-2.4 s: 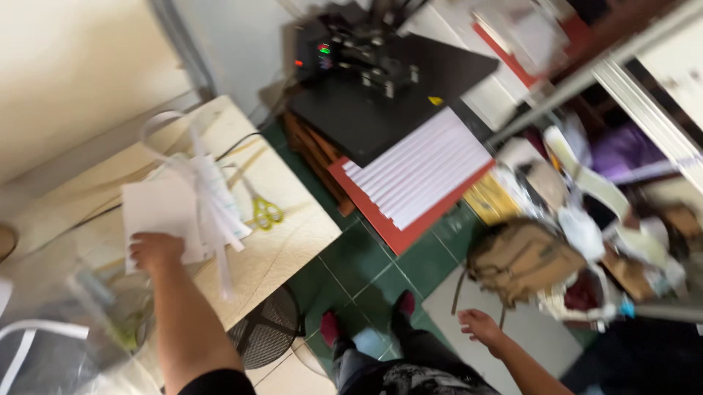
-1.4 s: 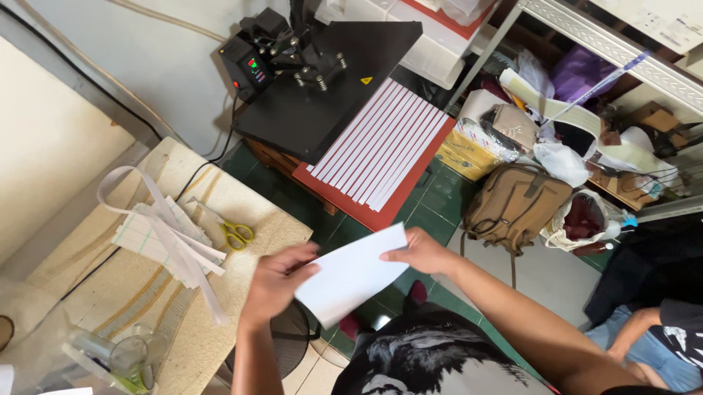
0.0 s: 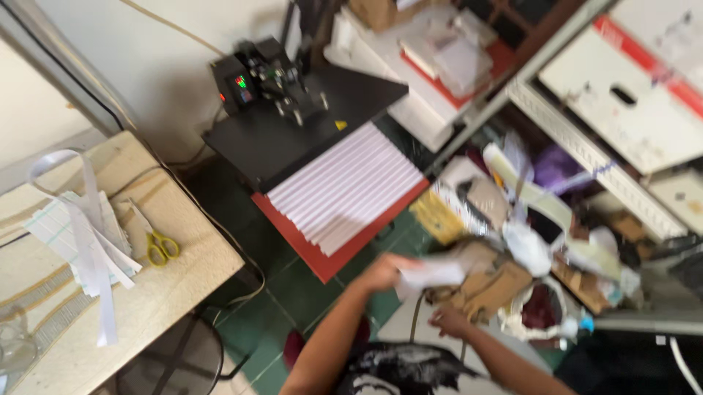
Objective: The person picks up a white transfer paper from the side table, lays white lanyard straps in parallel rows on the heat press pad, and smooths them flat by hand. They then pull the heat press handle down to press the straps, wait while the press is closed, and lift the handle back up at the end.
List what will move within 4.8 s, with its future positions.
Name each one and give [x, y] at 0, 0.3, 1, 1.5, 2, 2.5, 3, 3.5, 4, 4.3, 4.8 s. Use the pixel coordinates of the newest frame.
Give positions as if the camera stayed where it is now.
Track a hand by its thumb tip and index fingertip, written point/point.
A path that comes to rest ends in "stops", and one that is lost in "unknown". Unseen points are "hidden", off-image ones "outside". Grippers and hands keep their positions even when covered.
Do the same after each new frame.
white transfer paper: [431, 274] [273, 234] [342, 250] [291, 238] [296, 290] [280, 307] [296, 290] [404, 279] [448, 292] [270, 233] [342, 270]
red heat press pad tray: [341, 197] [341, 197] [341, 197] [341, 197] [341, 197] [350, 202] [361, 203] stops
left hand: [385, 262]/[400, 250] [286, 255]/[278, 239] [321, 260]/[322, 244] [296, 268]/[291, 251] [285, 321]/[282, 306] [275, 336]/[269, 328] [280, 312]/[276, 310] [353, 290]/[365, 275] [408, 272]/[425, 264] [295, 258]/[293, 241] [316, 272]/[325, 262]
right hand: [417, 318]/[423, 316] [407, 309]/[407, 309] [412, 272]/[412, 270] [389, 269]/[395, 273] [367, 230]/[364, 230] [377, 238]/[374, 237] [389, 246]/[383, 251] [402, 293]/[401, 297] [394, 334]/[397, 334] [419, 321]/[421, 318] [394, 280]/[394, 261]

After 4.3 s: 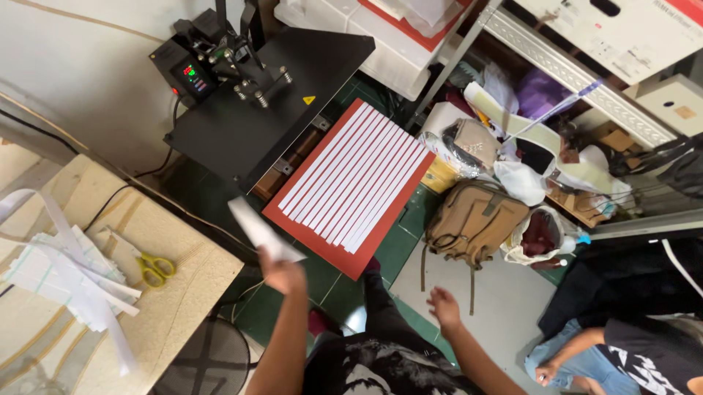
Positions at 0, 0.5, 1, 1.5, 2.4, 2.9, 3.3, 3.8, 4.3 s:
white transfer paper: [261, 230] [342, 252] [454, 168] [385, 149] [262, 230] [325, 171] [354, 157] [357, 251] [379, 244]
left hand: [293, 249]/[287, 233] [317, 260]/[323, 248] [354, 284]/[331, 235] [379, 383]/[380, 348] [271, 244]/[263, 233] [343, 182]/[346, 182] [379, 179]/[393, 171] [323, 242]/[335, 231] [356, 239]/[355, 235]
right hand: [427, 283]/[428, 279] [395, 251]/[392, 232] [442, 164]/[450, 160] [406, 155]/[401, 145] [380, 213]/[378, 206] [433, 287]/[431, 286] [449, 308]/[448, 306] [419, 269]/[420, 268] [392, 228]/[390, 222]

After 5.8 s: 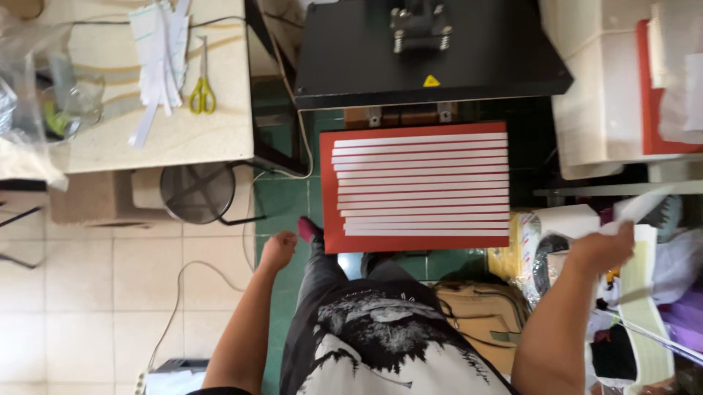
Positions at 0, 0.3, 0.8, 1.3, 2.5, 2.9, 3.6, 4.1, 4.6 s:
white transfer paper: [637, 211] [368, 239] [380, 249] [333, 210] [176, 98] stops
white lanyard strap: [426, 233] [426, 233] [426, 233] [426, 233] [426, 233] [426, 233] [430, 239] [419, 249] [384, 256]
left hand: [302, 234]/[301, 232] [301, 263]/[299, 263] [332, 204]/[334, 205] [284, 197]/[293, 198] [324, 227]/[323, 225] [351, 240]/[350, 231] [336, 242]/[333, 240] [301, 261]/[299, 259] [234, 257]/[234, 252]
right hand: [577, 207]/[587, 203] [429, 228]/[427, 223] [439, 232]/[437, 234] [386, 200]/[384, 201] [344, 275]/[351, 271] [334, 269]/[340, 265] [347, 274]/[348, 271] [351, 268]/[353, 264] [392, 259]/[406, 258]

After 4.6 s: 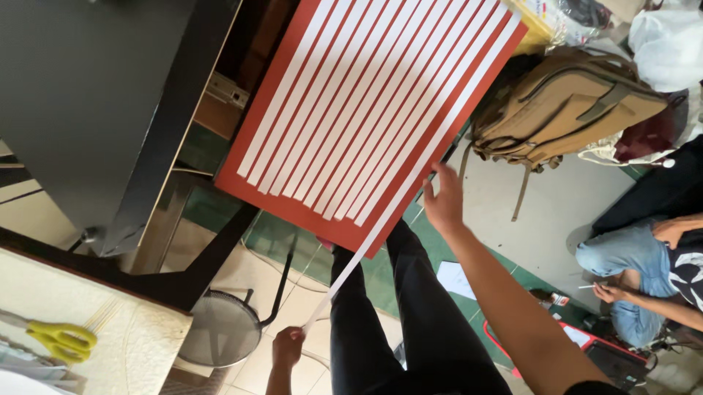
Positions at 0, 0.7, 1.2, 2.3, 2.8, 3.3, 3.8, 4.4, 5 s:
white lanyard strap: [412, 181] [447, 133] [441, 133] [431, 149] [438, 142] stops
white lanyard strap: [426, 118] [426, 118] [426, 118] [426, 118] [426, 118] [431, 122] [413, 153] [435, 120] [429, 134]
left hand: [309, 328]/[304, 323] [373, 259]/[371, 242] [364, 252]/[363, 234] [369, 255]/[359, 253] [349, 246]/[346, 242] [363, 230]/[361, 230] [308, 321]/[297, 320] [384, 221]/[383, 212] [388, 232]/[384, 217]
right hand: [423, 177]/[434, 160] [378, 210]/[401, 183] [386, 224]/[390, 198] [387, 218]/[406, 181] [426, 185]/[438, 171] [429, 183]/[437, 170] [417, 145]/[433, 117] [367, 225]/[377, 194] [382, 226]/[391, 196]

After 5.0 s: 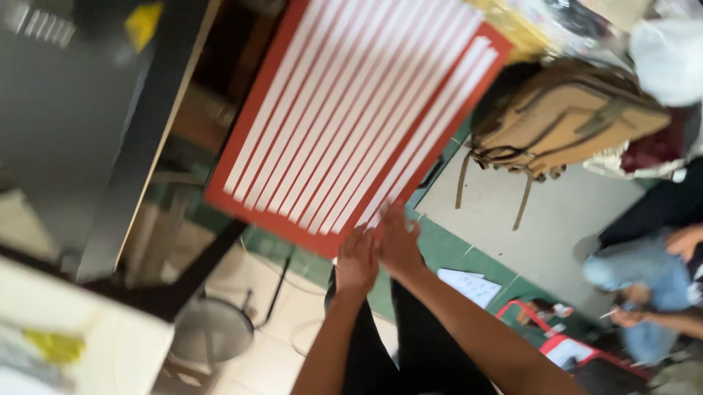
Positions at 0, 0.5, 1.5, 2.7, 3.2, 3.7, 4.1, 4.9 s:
white lanyard strap: [404, 126] [404, 126] [404, 126] [392, 158] [406, 134] [412, 126] [394, 139] [394, 139]
white lanyard strap: [392, 121] [392, 121] [392, 121] [392, 121] [392, 121] [392, 121] [405, 124] [399, 169]
left hand: [375, 243]/[371, 228] [342, 268]/[338, 266] [346, 261]/[340, 260] [290, 311]/[282, 305] [416, 187]/[406, 164] [391, 196]/[383, 179] [328, 240]/[326, 234] [275, 337]/[275, 325]
right hand: [371, 235]/[380, 205] [395, 239]/[407, 209] [408, 222]/[408, 211] [404, 128]/[429, 99] [355, 216]/[371, 184] [366, 199]/[383, 170] [389, 166]/[399, 146] [415, 135]/[426, 107]

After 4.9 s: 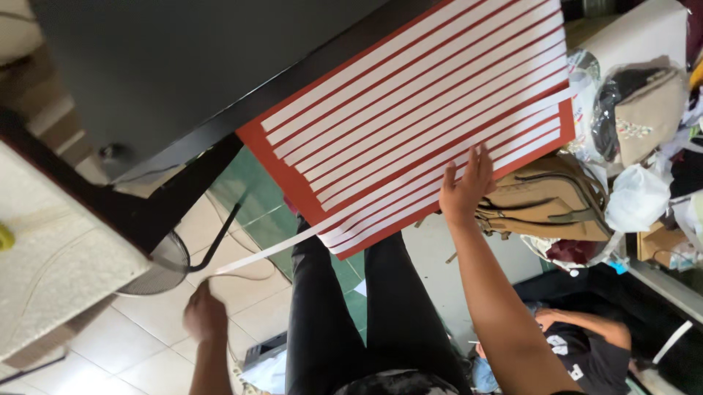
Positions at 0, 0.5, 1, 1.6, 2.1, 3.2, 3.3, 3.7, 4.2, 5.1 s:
white lanyard strap: [406, 179] [450, 153] [445, 159] [439, 164] stops
white lanyard strap: [442, 137] [442, 137] [442, 137] [442, 137] [442, 137] [393, 164] [386, 166] [425, 152] [432, 153] [425, 155]
left hand: [207, 284]/[211, 271] [327, 240]/[328, 228] [327, 227]/[319, 218] [318, 228]/[316, 226] [308, 221]/[306, 218] [208, 256]/[207, 260] [175, 280]/[174, 282] [258, 236]/[255, 222] [304, 220]/[302, 217] [295, 223]/[291, 218]
right hand: [448, 161]/[471, 143] [416, 170]/[444, 152] [415, 172]/[443, 155] [413, 171]/[448, 151] [410, 170]/[447, 148] [461, 143]/[490, 130] [451, 140]/[483, 123] [407, 165]/[440, 142] [430, 152]/[464, 132] [447, 144]/[483, 131]

